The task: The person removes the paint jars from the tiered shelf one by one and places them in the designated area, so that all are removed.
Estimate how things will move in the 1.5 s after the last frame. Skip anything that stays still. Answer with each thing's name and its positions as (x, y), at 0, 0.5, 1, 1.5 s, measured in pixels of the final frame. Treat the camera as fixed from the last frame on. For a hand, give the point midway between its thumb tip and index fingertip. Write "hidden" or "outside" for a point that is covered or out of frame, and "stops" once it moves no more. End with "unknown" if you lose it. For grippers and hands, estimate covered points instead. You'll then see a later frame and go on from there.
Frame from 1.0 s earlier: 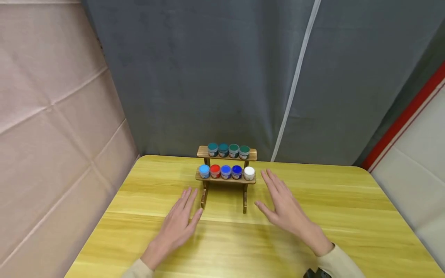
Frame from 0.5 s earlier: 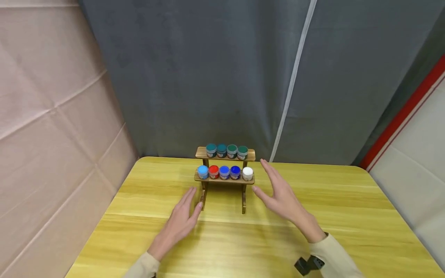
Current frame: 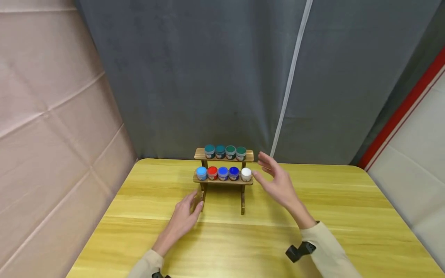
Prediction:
right hand: (256, 164) (254, 155) (248, 152) (242, 153)

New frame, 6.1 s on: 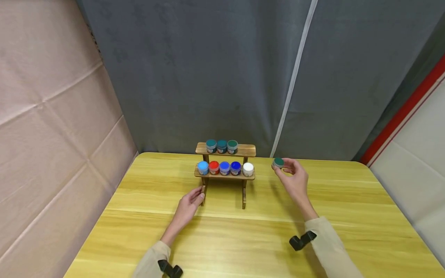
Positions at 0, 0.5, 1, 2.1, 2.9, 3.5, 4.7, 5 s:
dark green paint jar: (277, 164) (277, 173) (275, 177) (272, 182) stops
right hand: (279, 165) (278, 173) (276, 178) (273, 184) (277, 174) (277, 161) (263, 147) (258, 146)

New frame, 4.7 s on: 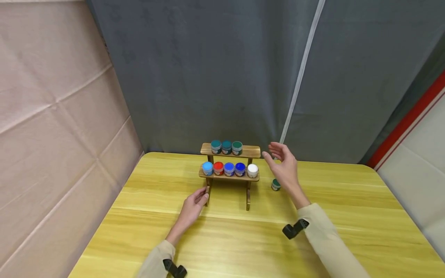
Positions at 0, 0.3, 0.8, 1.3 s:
right hand: (268, 148) (263, 148) (251, 146) (241, 146)

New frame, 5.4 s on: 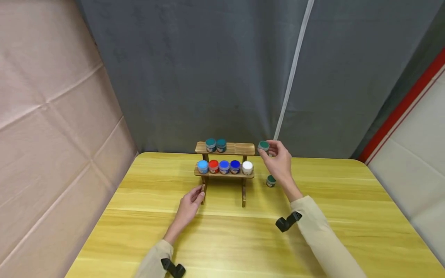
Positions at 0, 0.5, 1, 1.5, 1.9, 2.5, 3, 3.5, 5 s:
green paint jar: (264, 147) (270, 153) (275, 158) (279, 165) (282, 169) (284, 175) (285, 180) (282, 182) (281, 182)
right hand: (263, 147) (271, 152) (276, 159) (280, 165) (283, 168) (287, 175) (287, 180) (284, 181) (287, 175)

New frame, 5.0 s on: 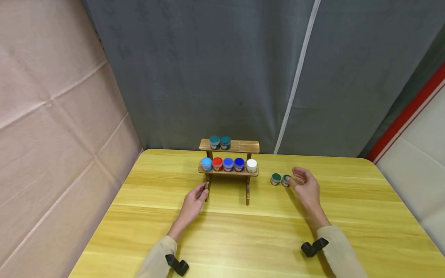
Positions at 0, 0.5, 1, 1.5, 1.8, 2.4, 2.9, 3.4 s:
right hand: (292, 174) (290, 171) (288, 169) (281, 166) (278, 164) (271, 161) (261, 156) (252, 150)

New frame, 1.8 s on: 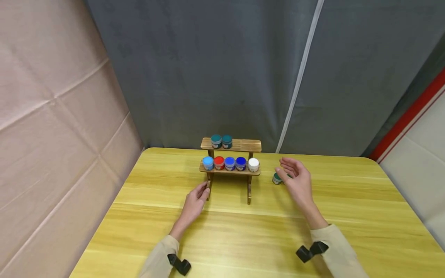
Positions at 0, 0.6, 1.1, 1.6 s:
right hand: (280, 163) (273, 160) (263, 155) (254, 149)

